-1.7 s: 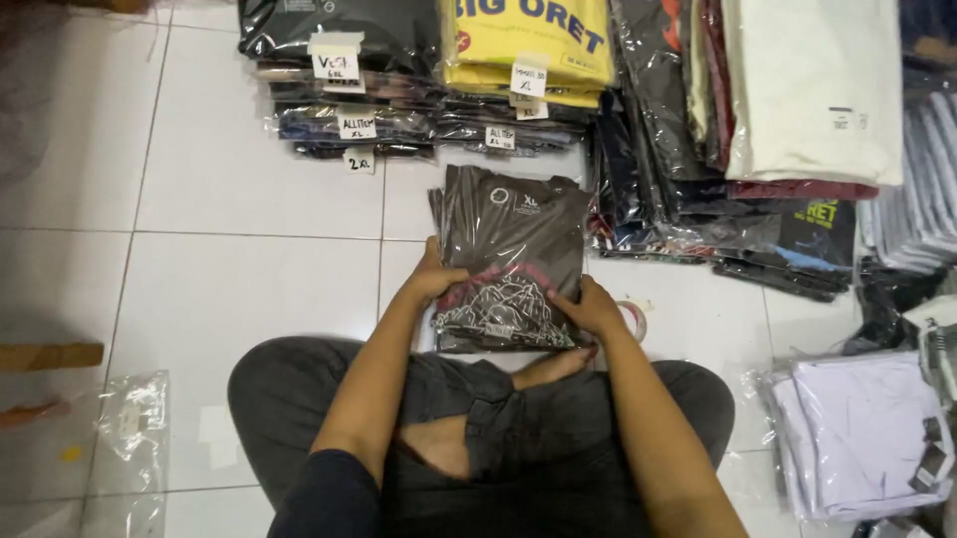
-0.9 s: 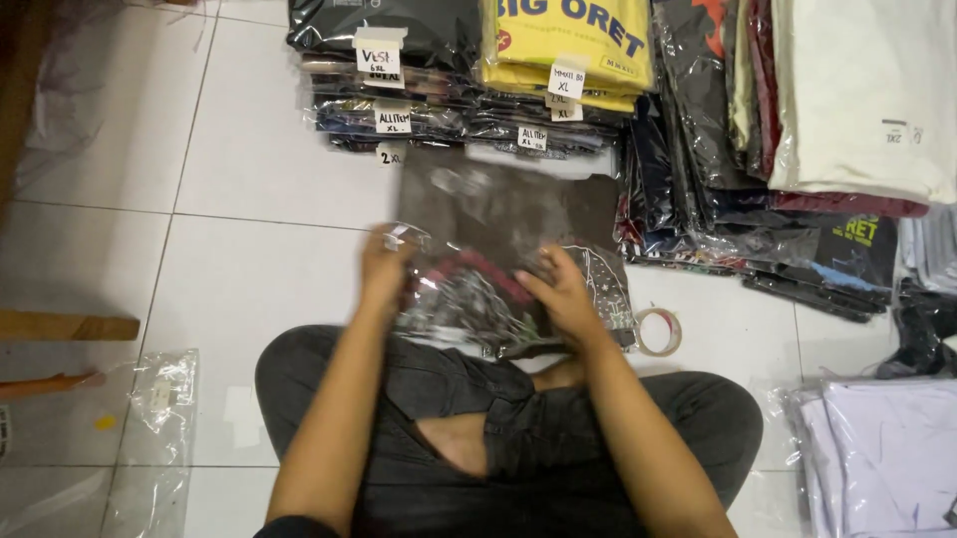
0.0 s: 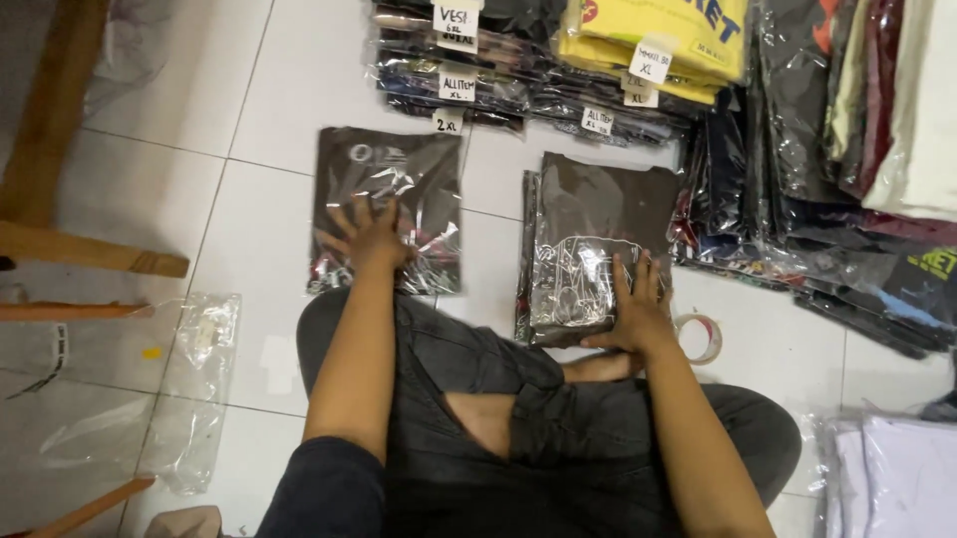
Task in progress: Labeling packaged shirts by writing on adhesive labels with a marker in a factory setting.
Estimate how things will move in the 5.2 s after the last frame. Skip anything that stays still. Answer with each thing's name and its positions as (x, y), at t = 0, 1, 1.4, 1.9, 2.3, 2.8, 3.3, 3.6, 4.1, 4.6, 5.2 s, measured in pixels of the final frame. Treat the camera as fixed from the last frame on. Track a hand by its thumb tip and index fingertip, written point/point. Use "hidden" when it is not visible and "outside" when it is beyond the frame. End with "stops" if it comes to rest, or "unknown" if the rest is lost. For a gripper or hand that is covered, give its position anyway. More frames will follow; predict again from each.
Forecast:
bagged brown mountain-print shirt: (603, 250) (541, 270) (550, 241) (555, 235) (555, 264) (565, 294) (577, 290) (580, 281) (567, 285) stops
left hand: (415, 243)/(390, 201) (498, 273)/(494, 263) (498, 298)/(492, 258) (497, 300)/(495, 259) (506, 314)/(511, 276) (515, 338)/(530, 303) (494, 276)/(501, 225) (522, 295)/(505, 289) (513, 283)/(503, 264) (499, 273)/(497, 268) (500, 280)/(498, 270)
right hand: (582, 344)/(618, 256) (631, 303)/(619, 293) (629, 298)/(639, 279) (631, 299)/(644, 281) (656, 293)/(687, 279) (623, 290)/(646, 274) (659, 292)/(709, 273) (615, 292)/(644, 292) (635, 302)/(650, 287) (629, 300)/(644, 291) (619, 301)/(636, 298)

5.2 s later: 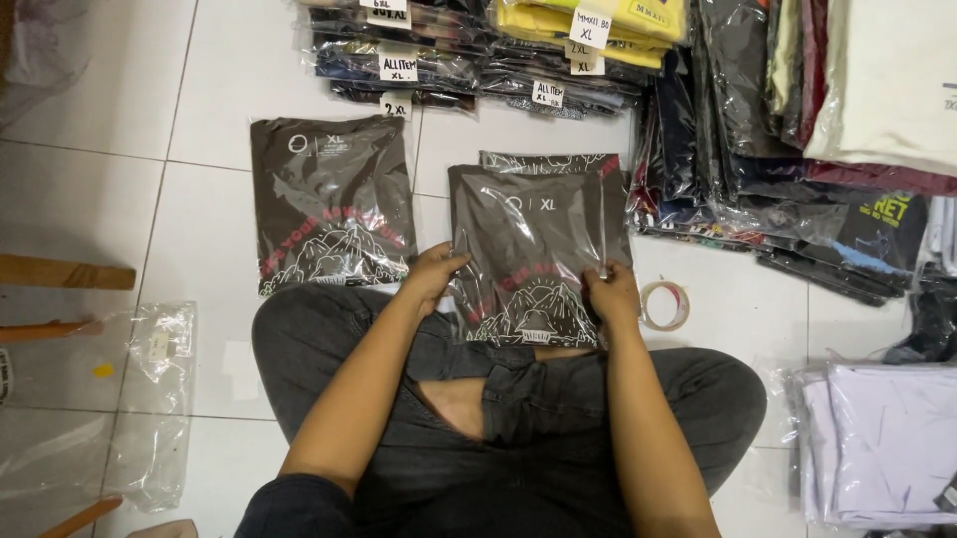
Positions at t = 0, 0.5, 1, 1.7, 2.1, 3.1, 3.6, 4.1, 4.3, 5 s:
bagged brown mountain-print shirt: (528, 256) (503, 250) (246, 189) (206, 206) (334, 198) (339, 203) (330, 201) (330, 201) (330, 201) hidden
bagged brown mountain-print shirt: (576, 163) (576, 163) (576, 163) (576, 163) (576, 163) (562, 241) (544, 244) (479, 257) (382, 273) (190, 146)
left hand: (464, 260)/(462, 250) (452, 245)/(440, 231) (362, 222)/(350, 215) (323, 210)/(294, 202) (414, 276)/(397, 213) (405, 292)/(434, 245) (435, 286)/(443, 235) (499, 279)/(518, 237) (478, 293)/(470, 274) (251, 163)/(230, 146)
right hand: (584, 270)/(601, 267) (564, 262)/(580, 240) (459, 232)/(471, 205) (551, 294)/(566, 272) (556, 305)/(563, 275) (606, 275)/(640, 264) (593, 260)/(602, 242) (573, 262)/(569, 259) (479, 234)/(462, 222) (408, 211)/(423, 184)

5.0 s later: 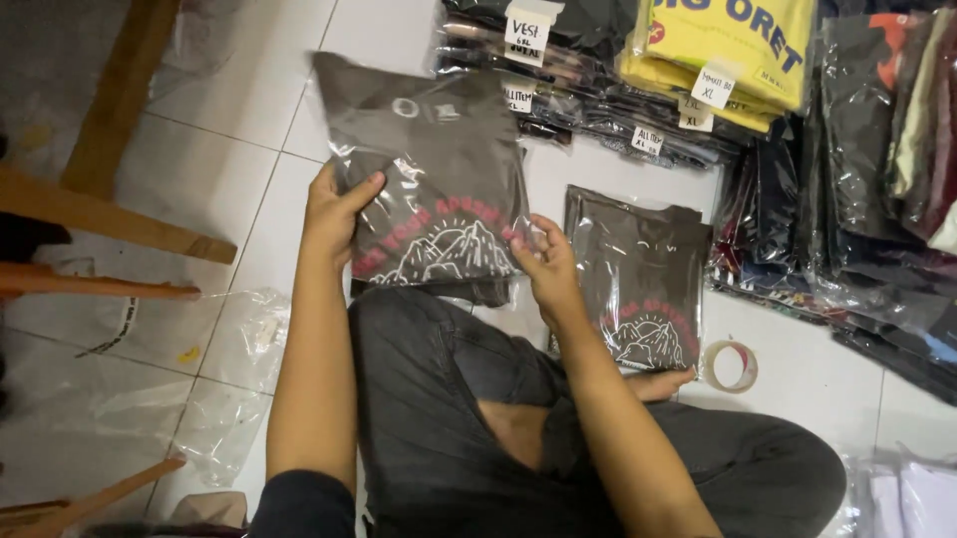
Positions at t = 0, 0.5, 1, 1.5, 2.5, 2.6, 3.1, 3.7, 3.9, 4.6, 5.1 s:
bagged brown mountain-print shirt: (429, 179) (441, 203) (461, 216) (472, 223) (472, 223) (472, 223) (472, 223) hidden hidden hidden hidden
bagged brown mountain-print shirt: (634, 281) (634, 281) (634, 281) (638, 286) (728, 352) (681, 347) (514, 278) (448, 213) (446, 207) (441, 219) (448, 222)
bagged brown mountain-print shirt: hidden hidden hidden hidden (643, 275) (643, 275) (643, 275) (643, 275) (643, 275) (624, 286) (635, 288)
left hand: (388, 179)/(368, 160) (375, 231)/(367, 228) (384, 240)/(360, 218) (374, 227)/(343, 205) (604, 418)/(634, 357) (583, 398)/(596, 349) (428, 252)/(433, 226) (384, 239)/(361, 231) (385, 236)/(362, 220) (383, 237)/(361, 234) (391, 245)/(367, 239)
right hand: (515, 242)/(530, 219) (482, 282)/(494, 259) (497, 318)/(500, 268) (669, 330)/(690, 338) (648, 385)/(629, 376) (649, 357)/(716, 373) (580, 269)/(616, 241) (490, 266)/(522, 237) (505, 246)/(525, 219) (656, 330)/(685, 326) (663, 332)/(688, 315)

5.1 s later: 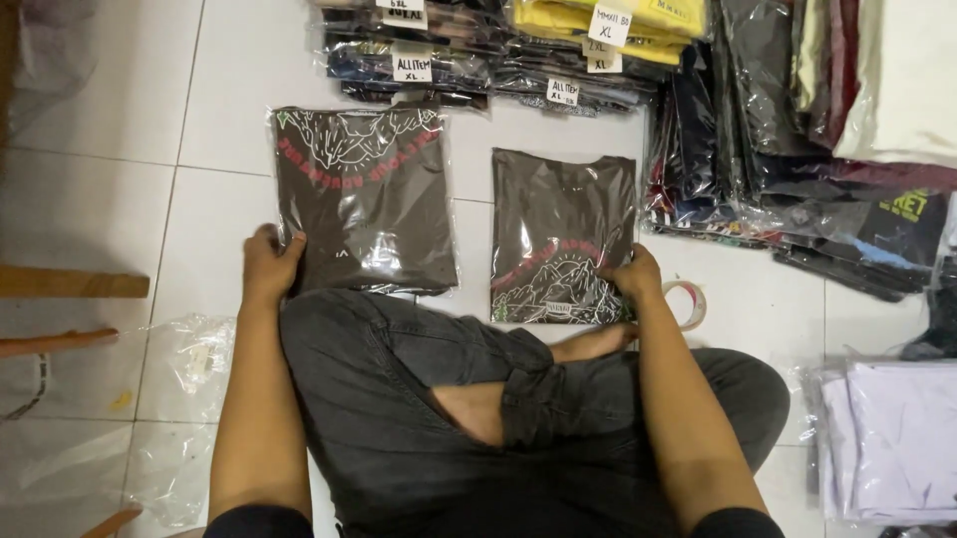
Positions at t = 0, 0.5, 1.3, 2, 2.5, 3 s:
bagged brown mountain-print shirt: (564, 236) (558, 234) (549, 239) (357, 169) (351, 180) (347, 173)
left hand: (303, 236)/(277, 233) (461, 244)/(454, 239) (512, 281)/(507, 240) (302, 224)/(282, 184) (307, 217)/(288, 224) (284, 214)/(262, 214)
right hand: (603, 273)/(626, 251) (584, 265)/(631, 245) (600, 246)/(608, 226) (430, 195)/(447, 173) (418, 203)/(434, 202) (435, 226)/(462, 194)

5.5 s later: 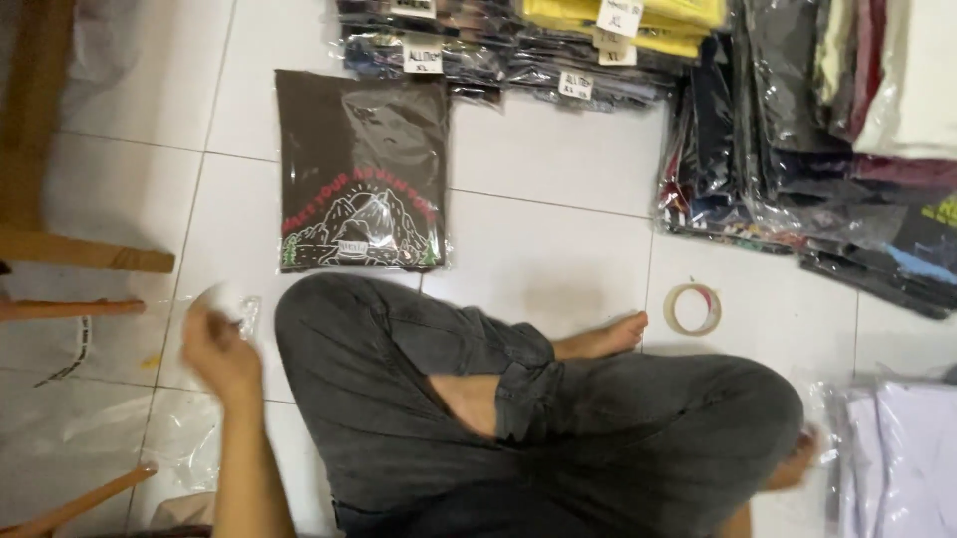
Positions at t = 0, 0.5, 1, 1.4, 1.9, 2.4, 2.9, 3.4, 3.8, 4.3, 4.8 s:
small white paper label: (224, 297) (383, 264) (515, 235) (515, 237) (515, 237) (515, 237) (515, 237) (515, 237) (515, 237) (544, 226) (545, 224)
white marker pen: hidden (828, 401) (654, 284) (608, 290) (612, 303) (576, 292) (567, 293) (565, 292) (641, 280) (657, 283) (651, 283)
black marker cap: hidden hidden (588, 273) (556, 293) (549, 272) (542, 251) (546, 266) (549, 263) (695, 277) (713, 299) (710, 299)
left hand: (233, 321)/(231, 295) (499, 240)/(499, 224) (513, 237)/(517, 234) (552, 296)/(553, 297) (556, 323)/(539, 336) (543, 252)/(547, 236) (549, 270)/(553, 256) (550, 269)/(554, 257) (521, 273)/(499, 247) (545, 271)/(532, 238) (540, 243)/(528, 232)
right hand: (883, 531)/(898, 516) (889, 393)/(831, 358) (608, 276)/(606, 271) (565, 291)/(569, 297) (569, 310)/(578, 317) (565, 303)/(584, 314) (568, 307)/(585, 315) (563, 304)/(584, 314) (609, 261)/(604, 280) (628, 257)/(615, 264) (620, 261)/(609, 263)

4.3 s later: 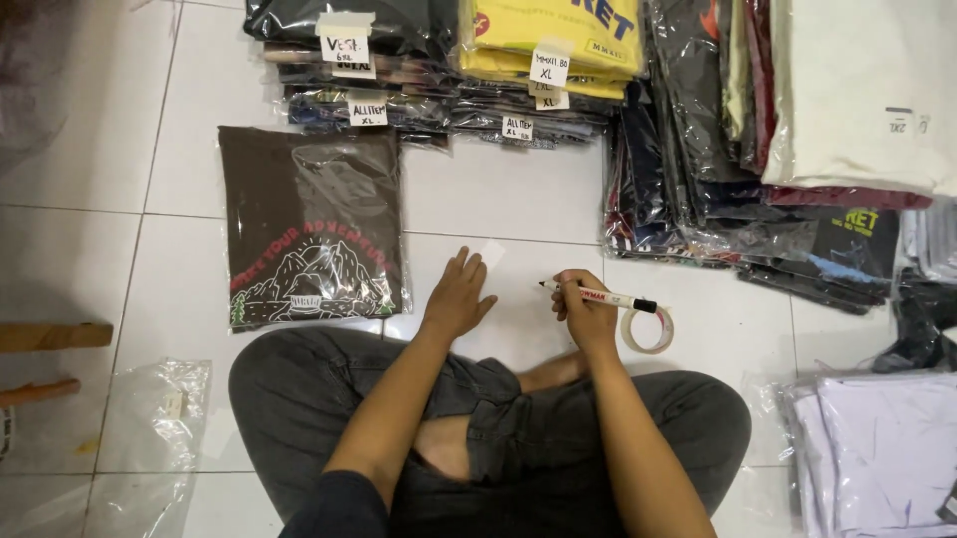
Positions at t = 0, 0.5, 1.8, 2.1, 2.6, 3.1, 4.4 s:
white marker pen: (595, 296) (590, 296) (553, 245) (551, 242) (533, 252) stops
black marker cap: (644, 305) (642, 305) (598, 242) (595, 244) (573, 255) (572, 244) (568, 241)
left hand: (495, 295)/(480, 265) (488, 269)/(476, 260) (489, 288)/(483, 245) (486, 294)/(488, 260) stops
right hand: (566, 275)/(556, 282) (560, 279)/(551, 282) (524, 240)/(519, 242) (515, 243)/(516, 240) (500, 250)/(505, 251) (502, 251)/(502, 248) (498, 251)/(505, 256)

